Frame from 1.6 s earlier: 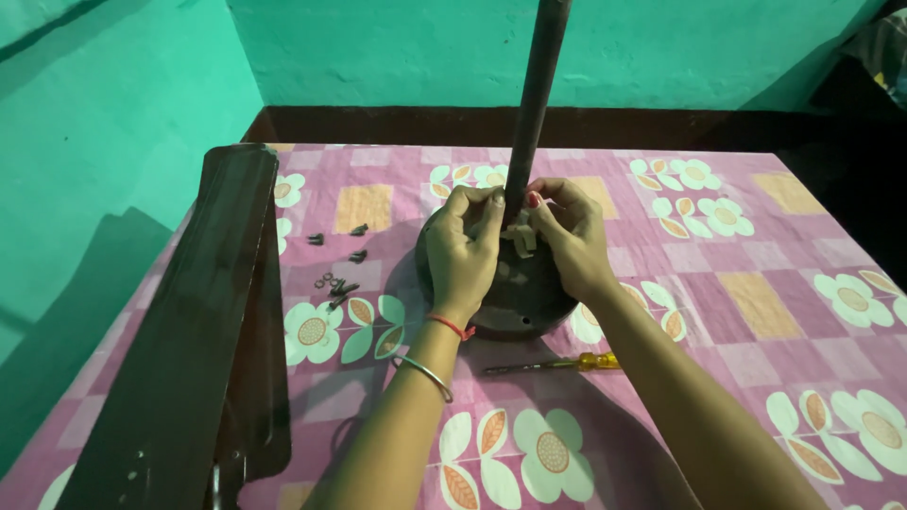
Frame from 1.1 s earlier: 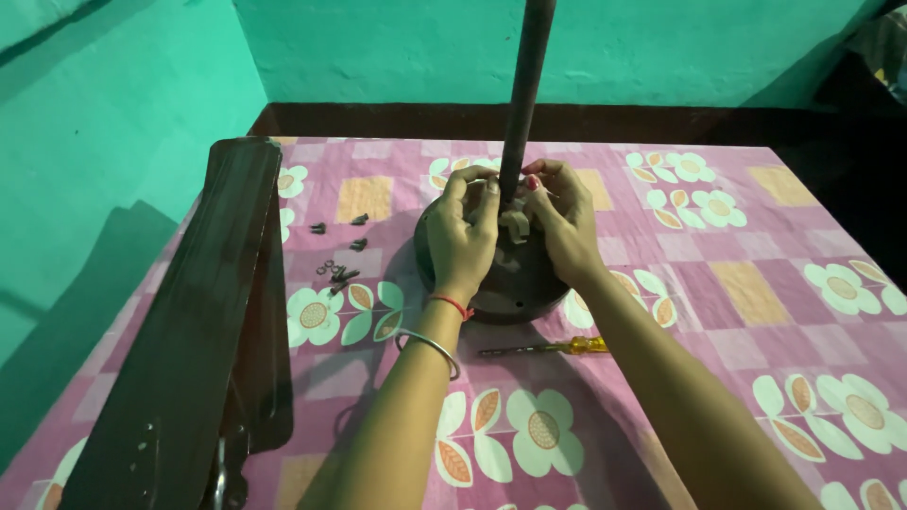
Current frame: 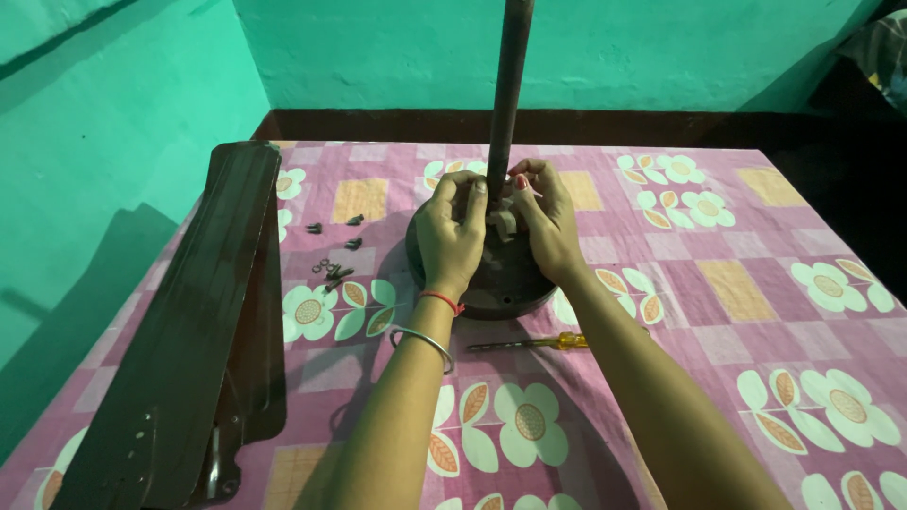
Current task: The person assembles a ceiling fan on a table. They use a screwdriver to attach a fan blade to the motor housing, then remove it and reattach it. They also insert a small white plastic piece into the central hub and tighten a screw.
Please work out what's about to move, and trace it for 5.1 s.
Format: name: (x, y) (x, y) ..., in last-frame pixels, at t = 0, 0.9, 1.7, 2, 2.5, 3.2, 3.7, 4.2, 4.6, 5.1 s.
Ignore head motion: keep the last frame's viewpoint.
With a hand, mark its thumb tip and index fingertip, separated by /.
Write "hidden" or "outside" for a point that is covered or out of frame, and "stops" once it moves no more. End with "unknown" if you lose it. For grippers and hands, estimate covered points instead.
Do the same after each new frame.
right hand: (518, 181)/(514, 174) (522, 176)/(510, 197) (520, 179)/(507, 192) (520, 176)/(506, 196) (526, 177)/(510, 184) (519, 177)/(502, 193) (511, 180)/(502, 191) (525, 171)/(510, 177) (551, 166)/(526, 187) (529, 175)/(515, 202)

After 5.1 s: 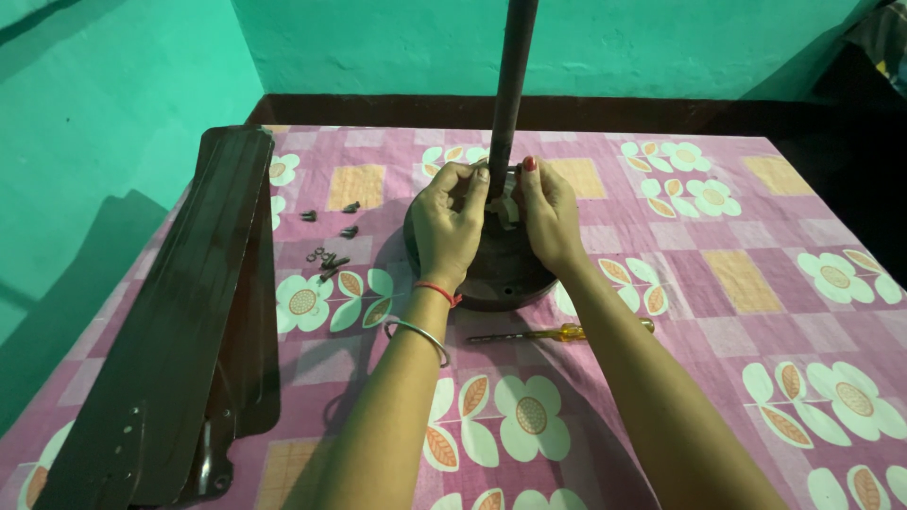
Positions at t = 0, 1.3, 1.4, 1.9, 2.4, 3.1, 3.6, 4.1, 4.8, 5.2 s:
right hand: (530, 162)/(516, 190) (537, 160)/(519, 188) (527, 167)/(510, 188) (532, 155)/(514, 184) (526, 164)/(516, 176) (520, 179)/(523, 165) (520, 174)/(521, 157) stops

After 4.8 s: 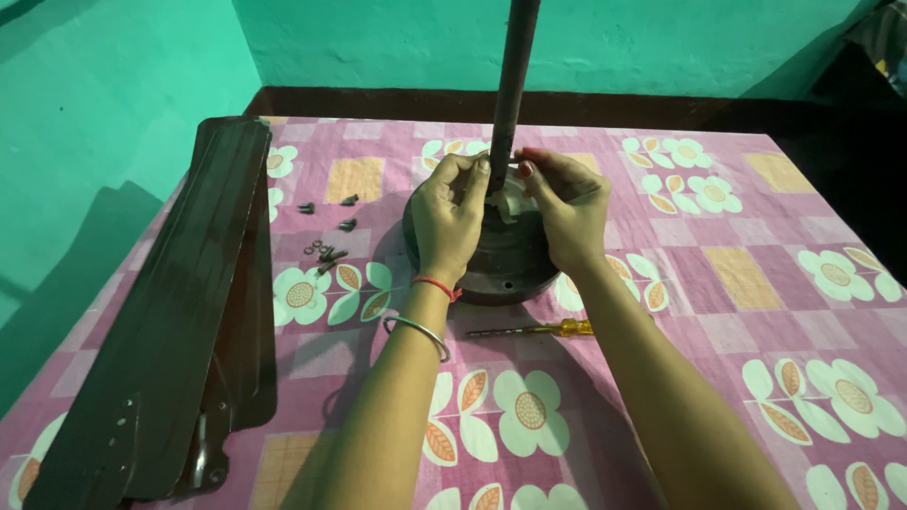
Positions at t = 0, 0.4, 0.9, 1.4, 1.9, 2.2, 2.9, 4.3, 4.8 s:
long dark metal bolt: (502, 160) (500, 160) (501, 161) (500, 161) (499, 161) (498, 162) (498, 162) (501, 161) (483, 163)
left hand: (485, 162)/(489, 172) (485, 162)/(488, 176) (485, 163)/(489, 174) (484, 164)/(488, 172) (484, 164)/(488, 174) (484, 164)/(488, 173) (484, 164)/(488, 173) (486, 163)/(489, 160) (471, 164)/(473, 162)

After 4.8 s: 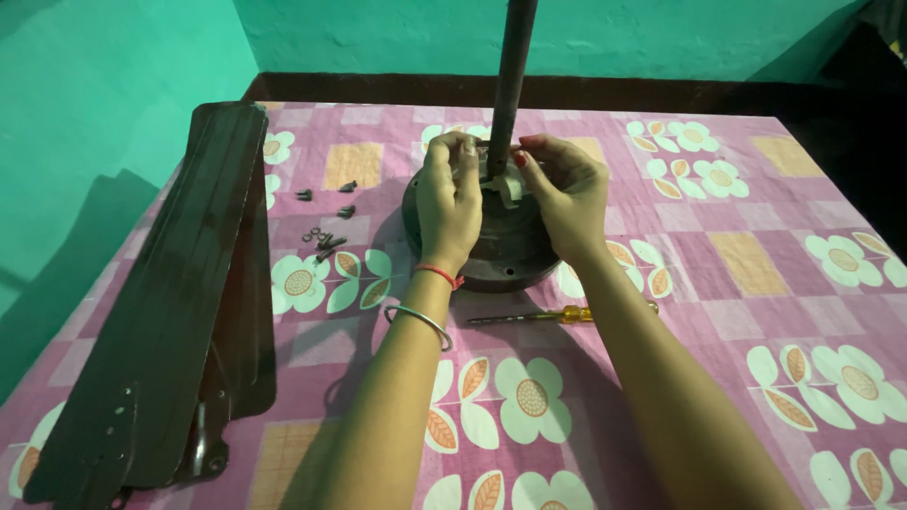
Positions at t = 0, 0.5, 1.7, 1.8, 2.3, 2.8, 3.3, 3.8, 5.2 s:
long dark metal bolt: (483, 144) (469, 142) (281, 164) (281, 177) (285, 208) (291, 216) (292, 215) (294, 215) hidden
small metal nut: (520, 147) (517, 150) (343, 172) (341, 175) (328, 193) (313, 202) (309, 207) hidden hidden
left hand: (471, 145)/(472, 144) (444, 147)/(456, 144) (261, 163)/(271, 169) (260, 174)/(268, 179) (287, 210)/(285, 199) (286, 232)/(286, 215) (287, 232)/(286, 215) (285, 230)/(285, 216) (339, 172)/(318, 164)
right hand: (521, 157)/(522, 142) (518, 159)/(520, 147) (345, 180)/(339, 165) (345, 183)/(338, 169) (333, 198)/(327, 187) (321, 206)/(308, 198) (316, 209)/(310, 204) (335, 215)/(317, 207) (505, 208)/(512, 176)

